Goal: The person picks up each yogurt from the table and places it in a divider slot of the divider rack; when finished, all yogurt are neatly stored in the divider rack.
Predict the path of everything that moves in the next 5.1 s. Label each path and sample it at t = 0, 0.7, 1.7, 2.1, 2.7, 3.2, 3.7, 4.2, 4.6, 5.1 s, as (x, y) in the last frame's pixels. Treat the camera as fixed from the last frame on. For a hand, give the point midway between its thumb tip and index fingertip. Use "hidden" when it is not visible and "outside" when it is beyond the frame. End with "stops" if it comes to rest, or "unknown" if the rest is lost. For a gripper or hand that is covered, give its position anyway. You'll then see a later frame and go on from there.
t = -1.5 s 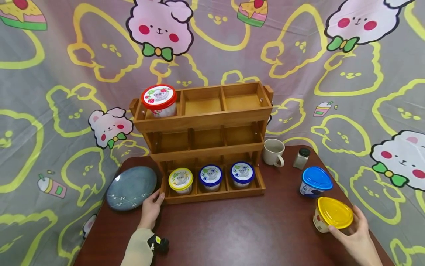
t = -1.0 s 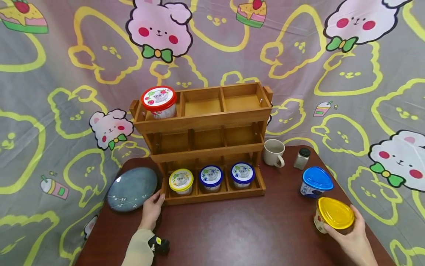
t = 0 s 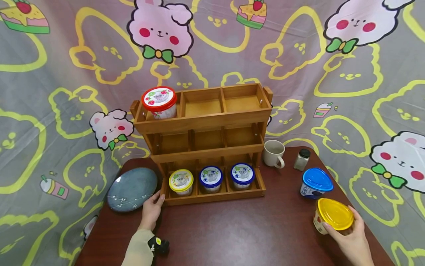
yogurt cup with triangular yellow lid: (332, 216) (323, 216) (273, 217) (262, 209) (252, 182) (243, 151) (225, 102) (201, 78) (201, 80) (204, 91)
right hand: (341, 214) (330, 213) (276, 214) (265, 207) (256, 181) (247, 146) (228, 93) (203, 66) (200, 68) (204, 82)

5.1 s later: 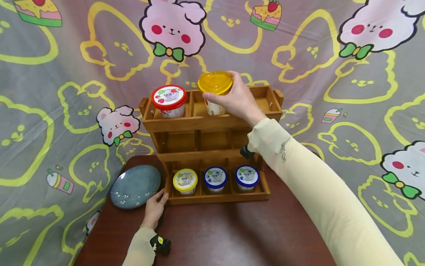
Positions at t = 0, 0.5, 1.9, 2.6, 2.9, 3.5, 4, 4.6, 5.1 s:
right hand: (216, 82) (215, 88) (250, 69) (310, 106) (324, 131) (341, 172) (339, 189) (333, 185) (328, 183)

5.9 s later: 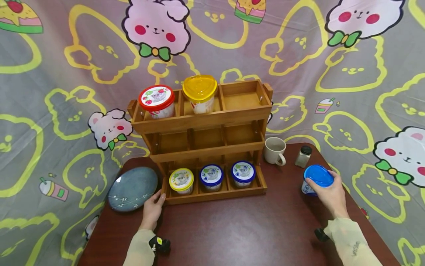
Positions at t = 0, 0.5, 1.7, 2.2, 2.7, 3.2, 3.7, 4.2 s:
yogurt cup with triangular light blue lid: (317, 180) (312, 184) (290, 182) (286, 158) (278, 122) (260, 83) (245, 79) (243, 84)
right hand: (322, 176) (317, 180) (294, 176) (292, 151) (284, 113) (264, 70) (247, 66) (243, 72)

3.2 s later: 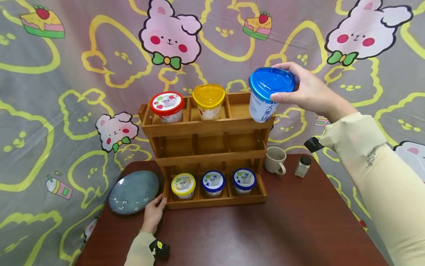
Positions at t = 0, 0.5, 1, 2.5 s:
yogurt cup with triangular light blue lid: (269, 92) (254, 89) (251, 94) (250, 99)
right hand: (271, 82) (255, 77) (250, 83) (258, 83)

